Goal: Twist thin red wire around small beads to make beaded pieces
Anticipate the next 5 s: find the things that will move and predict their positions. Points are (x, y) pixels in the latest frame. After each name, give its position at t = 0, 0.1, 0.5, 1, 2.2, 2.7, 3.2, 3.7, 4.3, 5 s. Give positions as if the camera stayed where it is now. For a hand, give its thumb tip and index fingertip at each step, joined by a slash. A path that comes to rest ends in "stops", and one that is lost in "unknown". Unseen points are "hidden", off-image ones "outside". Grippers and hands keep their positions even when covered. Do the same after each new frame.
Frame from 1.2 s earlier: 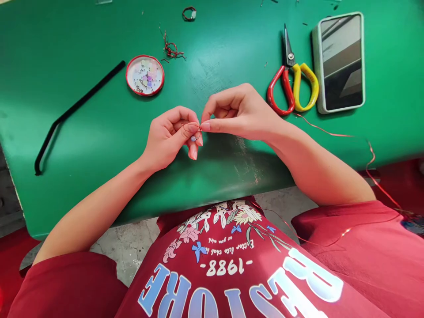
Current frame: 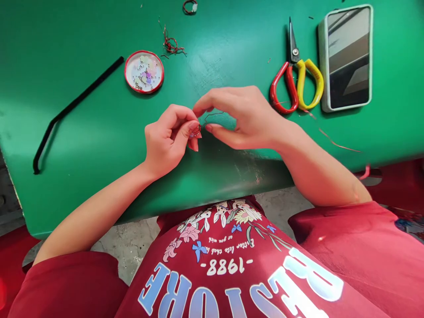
thin red wire with beaded ring: (196, 133) (196, 134) (198, 132) (196, 130) (198, 133) (203, 139) (203, 144) (201, 145) (197, 130) (197, 135)
left hand: (199, 119)/(195, 126) (199, 122)/(195, 128) (201, 122)/(200, 125) (199, 118)/(197, 121) (205, 122)/(198, 128) (209, 132)/(202, 137) (211, 134)/(207, 139) (208, 135)/(201, 136) (205, 115)/(194, 124) (205, 118)/(195, 127)
right hand: (211, 126)/(197, 123) (208, 134)/(198, 128) (202, 128)/(214, 130) (202, 126)/(212, 128) (212, 120)/(206, 129) (214, 134)/(208, 130) (205, 147)/(218, 143) (198, 145)/(212, 140) (207, 119)/(216, 126) (204, 135)/(211, 134)

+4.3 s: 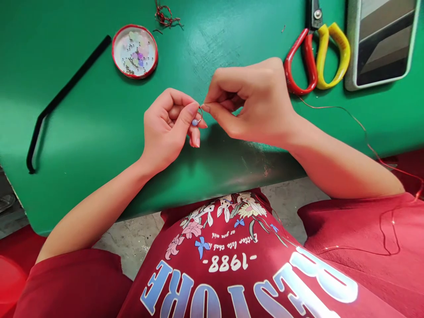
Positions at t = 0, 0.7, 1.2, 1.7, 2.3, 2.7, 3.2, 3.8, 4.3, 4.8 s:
thin red wire with beaded ring: (197, 118) (197, 124) (200, 127) (201, 123) (201, 129) (203, 132) stops
left hand: (206, 99)/(193, 112) (206, 103)/(195, 115) (215, 110)/(199, 120) (207, 108)/(195, 115) (207, 116)/(200, 124) (208, 121)/(204, 133) (206, 123)/(201, 133) stops
right hand: (209, 105)/(219, 112) (205, 124)/(214, 122) (214, 125)/(215, 128) (207, 120)/(214, 119) (198, 124)/(213, 121) (202, 124)/(214, 125) (203, 120)/(213, 126) (213, 126)/(220, 130) (209, 124)/(221, 131) (212, 122)/(221, 131)

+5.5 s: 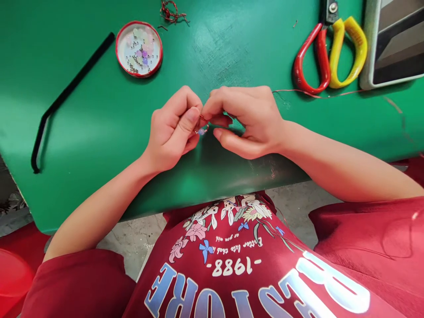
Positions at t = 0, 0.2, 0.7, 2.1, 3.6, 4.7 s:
thin red wire with beaded ring: (202, 129) (205, 132) (205, 134) (204, 135) (197, 116) (197, 115)
left hand: (200, 109)/(198, 126) (202, 115)/(197, 126) (204, 114)/(204, 132) (218, 118)/(203, 125) (203, 97)/(191, 118) (211, 96)/(201, 110)
right hand: (215, 125)/(207, 127) (216, 125)/(217, 133) (208, 124)/(217, 133) (208, 134)/(216, 124) (199, 108)/(207, 123) (197, 100)/(216, 109)

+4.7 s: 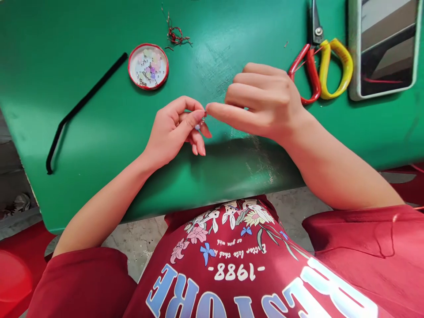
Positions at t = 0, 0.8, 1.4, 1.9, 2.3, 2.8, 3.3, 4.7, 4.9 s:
thin red wire with beaded ring: (199, 123) (203, 108) (218, 72) (235, 56) (201, 104) (209, 104) (215, 74) (262, 120) (228, 161)
left hand: (212, 106)/(203, 118) (209, 105)/(202, 119) (140, 75)/(166, 86) (190, 97)/(195, 112) (190, 100)/(199, 114) (199, 105)/(203, 116) (143, 75)/(163, 81) (265, 185)/(255, 194) (226, 131)/(225, 146)
right hand: (200, 110)/(217, 117) (212, 97)/(201, 101) (218, 72)/(218, 77) (238, 46)/(224, 80) (200, 111)/(198, 119) (205, 110)/(203, 118) (217, 81)/(216, 89) (221, 58)/(214, 73) (211, 74)/(203, 51)

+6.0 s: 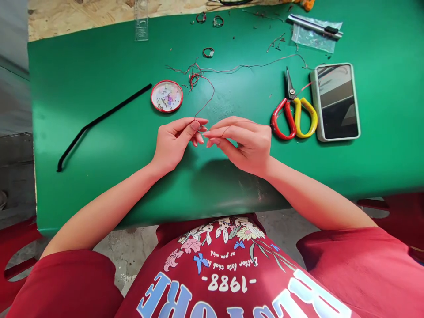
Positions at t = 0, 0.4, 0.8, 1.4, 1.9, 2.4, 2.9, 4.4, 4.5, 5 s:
left hand: (202, 119)/(208, 123) (203, 122)/(209, 119) (209, 133)/(215, 118) (202, 133)/(217, 113) (201, 134)/(220, 112) (201, 133)/(217, 114) (205, 139)/(222, 123) (205, 132)/(215, 119) (204, 130)/(215, 119) (206, 130)/(203, 129)
right hand: (210, 139)/(202, 141) (214, 128)/(211, 136) (215, 123)/(215, 135) (209, 137)/(211, 142) (204, 136)/(203, 141) (212, 126)/(218, 133) (209, 130)/(217, 140) (207, 131)/(202, 135) (211, 124)/(206, 131) (213, 122)/(207, 127)

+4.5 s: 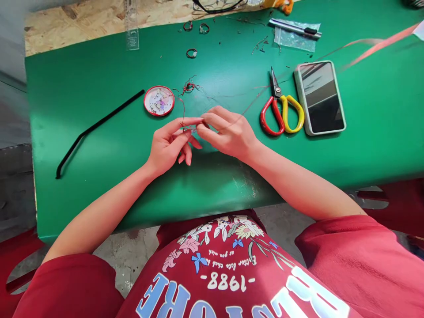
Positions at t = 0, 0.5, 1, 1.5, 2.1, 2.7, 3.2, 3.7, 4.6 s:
thin red wire with beaded ring: (191, 132) (193, 130) (200, 136) (206, 148) (200, 154) (202, 157) (199, 156) (203, 154) (191, 145)
left hand: (195, 130)/(205, 120) (197, 130)/(195, 129) (195, 128)/(199, 124) (203, 141)/(206, 145) (197, 144)/(203, 142) (201, 147)/(203, 151) (200, 145)/(202, 148) (202, 144)/(211, 139) (202, 150)/(211, 119)
right hand: (202, 125)/(198, 132) (204, 122)/(199, 128) (211, 113)/(205, 118) (198, 140)/(186, 131) (214, 111)/(216, 119) (203, 141)/(195, 137) (217, 107)/(208, 108) (206, 135)/(201, 136) (212, 118)/(208, 120)

